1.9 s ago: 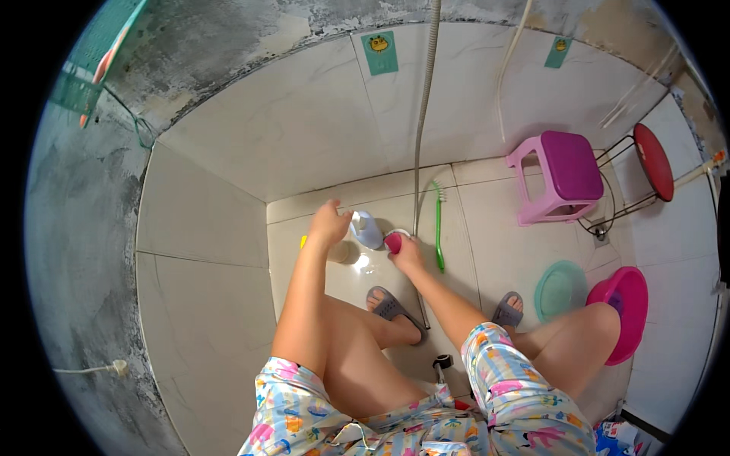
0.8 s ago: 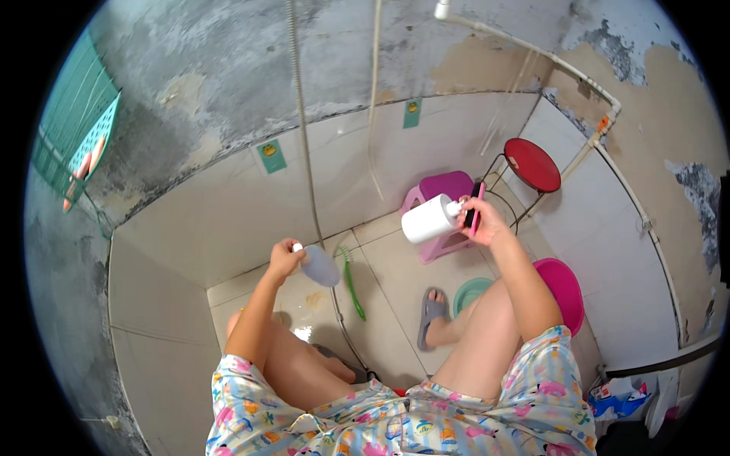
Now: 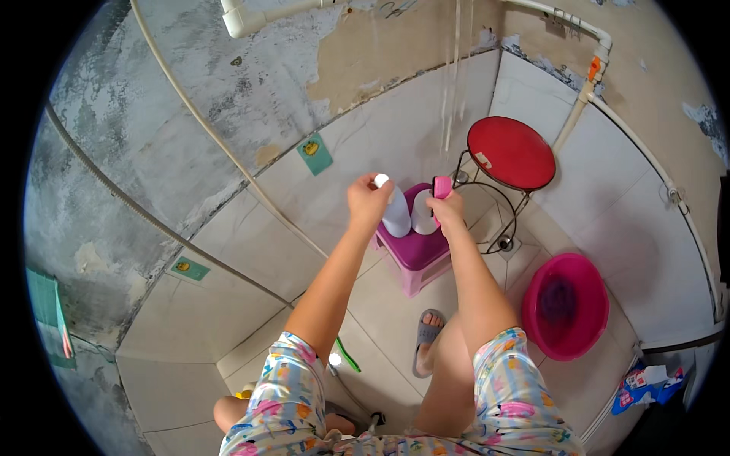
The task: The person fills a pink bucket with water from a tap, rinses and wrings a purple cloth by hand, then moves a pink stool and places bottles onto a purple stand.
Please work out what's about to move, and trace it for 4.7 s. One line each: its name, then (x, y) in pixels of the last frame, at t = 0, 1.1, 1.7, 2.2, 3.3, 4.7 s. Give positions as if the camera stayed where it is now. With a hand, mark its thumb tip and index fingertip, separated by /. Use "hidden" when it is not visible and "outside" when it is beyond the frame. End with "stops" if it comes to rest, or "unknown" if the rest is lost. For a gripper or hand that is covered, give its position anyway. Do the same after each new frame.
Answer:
cream bottle with yellow pump: (206, 422) (206, 422) (233, 410) (241, 410) (421, 235) (419, 229)
pink scrub brush: (441, 192) (315, 301) (321, 360) (356, 336) (435, 258) (389, 342)
green long-handled brush: (346, 355) (346, 355) (346, 355) (346, 355) (346, 355) (341, 311)
left hand: (390, 180)/(385, 178) (264, 347)/(253, 345) (255, 382)/(250, 382) (272, 352)/(264, 347) (397, 226)/(387, 214) (362, 338)/(355, 338)
right hand: (426, 198)/(431, 196) (305, 316)/(306, 309) (311, 371)/(311, 364) (340, 339)/(344, 334) (417, 249)/(422, 247) (376, 341)/(379, 341)

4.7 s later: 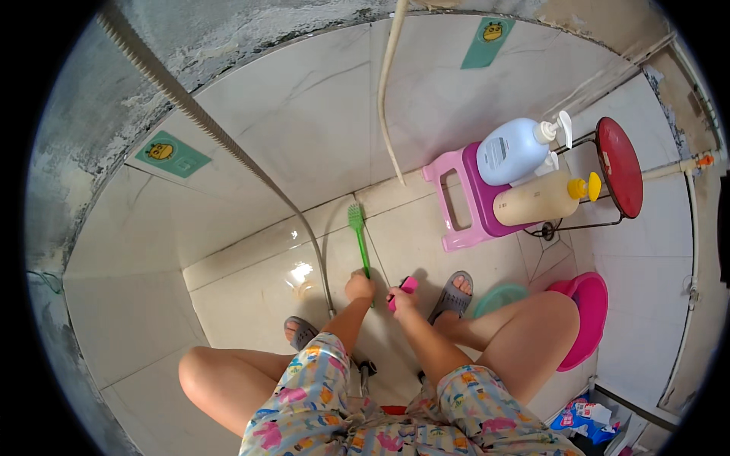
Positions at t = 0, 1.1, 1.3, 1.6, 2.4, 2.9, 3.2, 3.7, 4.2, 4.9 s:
pink scrub brush: (404, 291) (404, 182) stops
green long-handled brush: (360, 239) (386, 203) stops
teal plastic basin: (498, 301) (498, 301) (498, 301) (498, 301) (478, 289) (535, 269) (559, 266) (632, 194) (644, 189) (644, 189)
large pink basin: (583, 316) (583, 316) (583, 316) (583, 316) (583, 316) (583, 316) (583, 316) (583, 316) (583, 330) (609, 381)
left hand: (372, 276)/(363, 274) (373, 272)/(366, 266) (359, 251)/(352, 248) (416, 293)/(382, 253) (548, 412)/(556, 391) (542, 386)/(547, 365) (557, 398)/(562, 382) (607, 365)/(613, 352) (611, 373)/(616, 358) (610, 403)/(608, 402)
right hand: (389, 285)/(393, 287) (395, 207)/(397, 208) (397, 239)/(393, 244) (510, 345)/(513, 309) (488, 329)/(485, 327) (544, 321)/(549, 320) (569, 318)/(575, 316) (634, 240)/(629, 239) (568, 330)/(568, 320) (604, 388)/(605, 386)

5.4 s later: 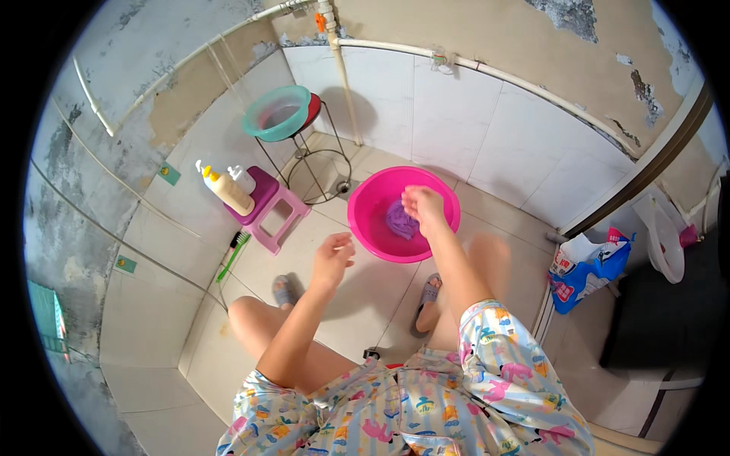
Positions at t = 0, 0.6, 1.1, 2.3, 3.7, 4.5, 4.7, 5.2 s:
large pink basin: (401, 214) (410, 212) (409, 230) (406, 243) stops
purple cloth: (400, 220) (400, 220) (400, 220) (400, 248) (406, 192) (406, 249) (399, 240) (392, 244)
left hand: (350, 241)/(350, 233) (396, 257)/(389, 245) (401, 253)/(395, 248) (395, 259)/(407, 261) (378, 193)/(378, 183) (388, 244)/(382, 248) (384, 260)/(379, 266) (386, 243)/(396, 242)
right hand: (411, 189)/(408, 188) (419, 261)/(419, 248) (396, 284)/(397, 279) (404, 259)/(407, 256) (449, 189)/(452, 196) (422, 236)/(431, 230) (402, 273)/(407, 252) (384, 252)/(393, 255)

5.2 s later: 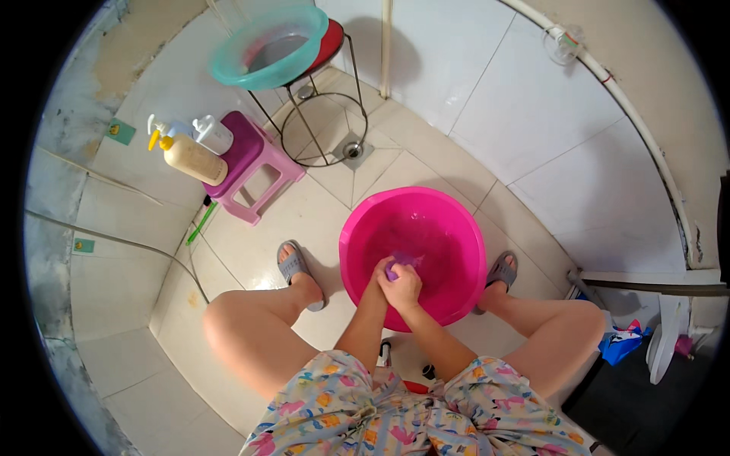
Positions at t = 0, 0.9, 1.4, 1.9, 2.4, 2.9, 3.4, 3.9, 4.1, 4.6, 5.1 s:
purple cloth: (397, 267) (416, 264) (427, 272) (424, 251) (428, 261) (431, 277) (412, 244) (418, 287) (412, 276) (412, 260) (402, 253)
left hand: (386, 245)/(399, 245) (397, 235)/(428, 239) (443, 285)/(445, 256) (445, 273)/(426, 242) (437, 274)/(400, 222) (449, 298)/(447, 289) (431, 261)/(414, 256) (428, 304)/(423, 296) (428, 300)/(423, 295) (417, 287)/(399, 279) (391, 278)/(375, 254)
right hand: (383, 268)/(393, 274) (413, 240)/(418, 227) (415, 251)/(411, 236) (417, 235)/(416, 229) (428, 242)/(424, 232) (413, 265)/(420, 257) (409, 237)/(413, 236) (408, 281)/(422, 267) (395, 267)/(413, 263) (404, 256)/(411, 255) (446, 265)/(443, 264)

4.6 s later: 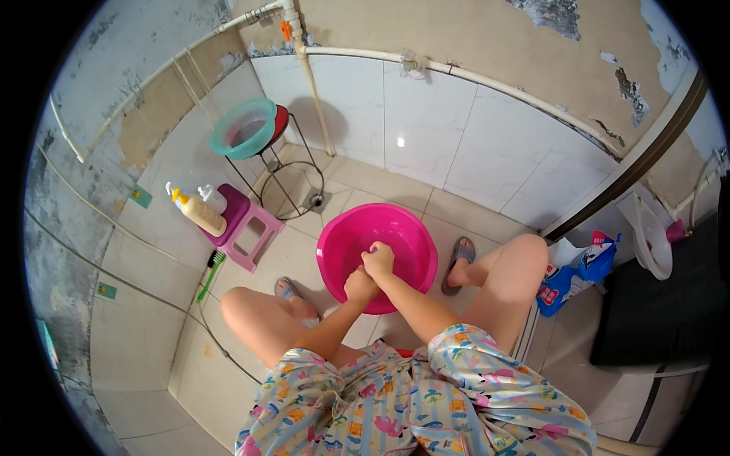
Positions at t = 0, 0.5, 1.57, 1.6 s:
large pink basin: (376, 258) (376, 258) (376, 279) (373, 283)
purple cloth: (372, 251) (360, 242) (369, 242) (367, 243)
left hand: (381, 270)/(368, 270) (356, 261)/(341, 250) (366, 259)/(354, 248) (365, 259)/(353, 248)
right hand: (365, 250)/(371, 248) (400, 248)/(400, 251) (409, 322)/(428, 307) (408, 323)/(428, 308)

